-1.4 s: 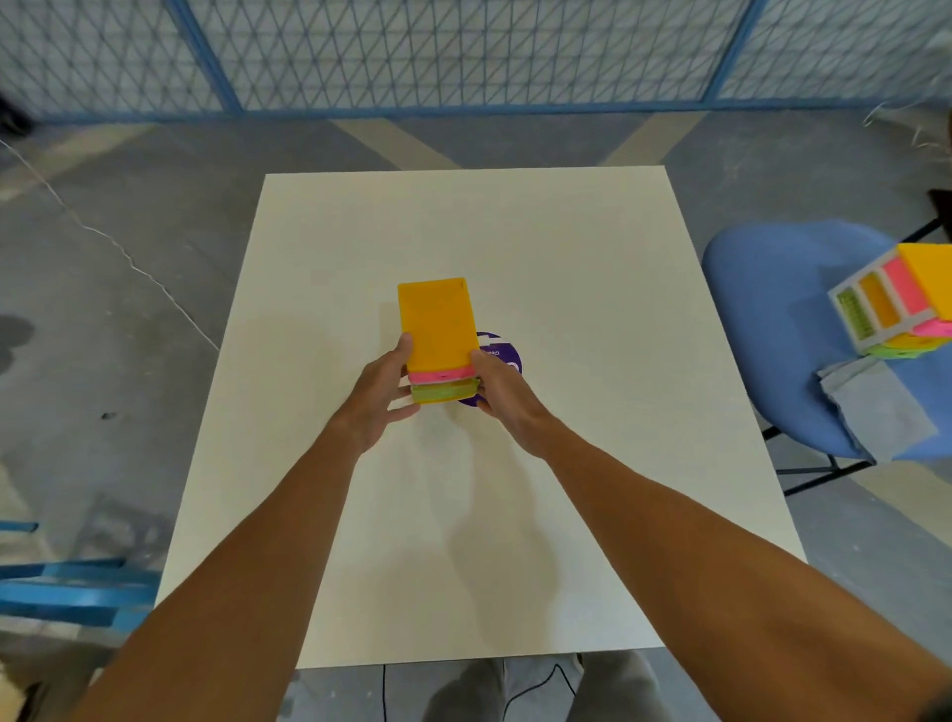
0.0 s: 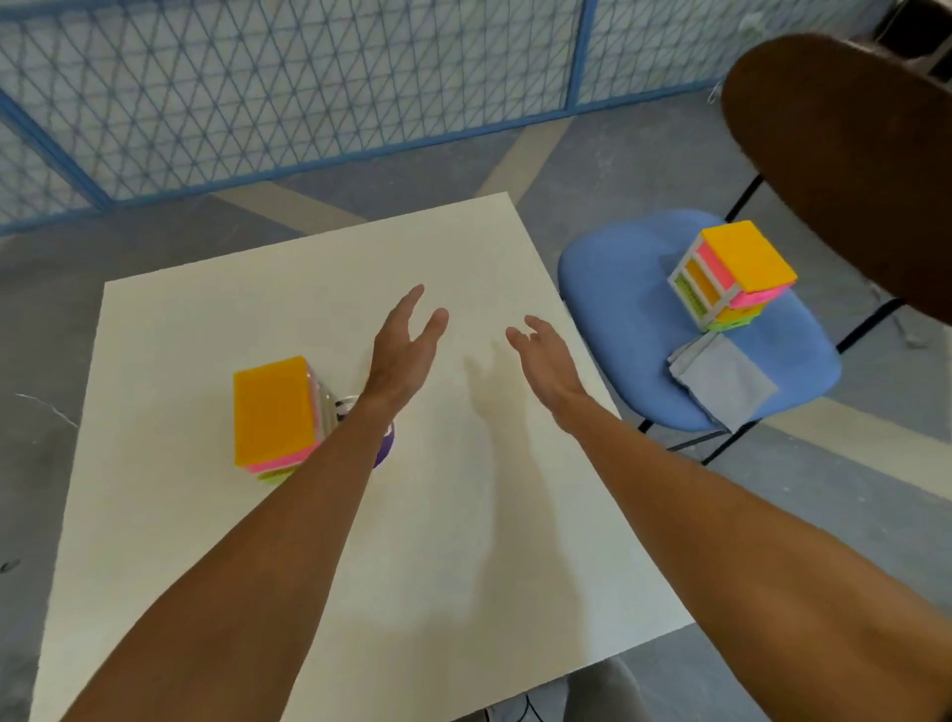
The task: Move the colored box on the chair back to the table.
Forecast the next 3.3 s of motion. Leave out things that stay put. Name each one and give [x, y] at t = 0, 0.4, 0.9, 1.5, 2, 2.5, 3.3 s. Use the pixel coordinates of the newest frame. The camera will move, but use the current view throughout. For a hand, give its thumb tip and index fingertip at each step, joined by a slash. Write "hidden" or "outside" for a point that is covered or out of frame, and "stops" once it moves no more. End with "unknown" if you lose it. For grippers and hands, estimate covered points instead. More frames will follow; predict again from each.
multicolored drawer box with orange top: [732, 275] [732, 275] [722, 275] [667, 260] [458, 343] [383, 386] [376, 387]
left hand: [443, 307]/[423, 283] [640, 278]/[612, 262] [737, 270]/[701, 269] [681, 268]/[673, 256] [450, 358]/[453, 341] [368, 413]/[369, 391] [350, 417]/[354, 396]
right hand: [515, 328]/[527, 314] [749, 271]/[762, 256] [785, 267]/[780, 270] [719, 266]/[700, 261] [499, 349]/[479, 343] [410, 398]/[388, 387] [402, 397]/[385, 387]

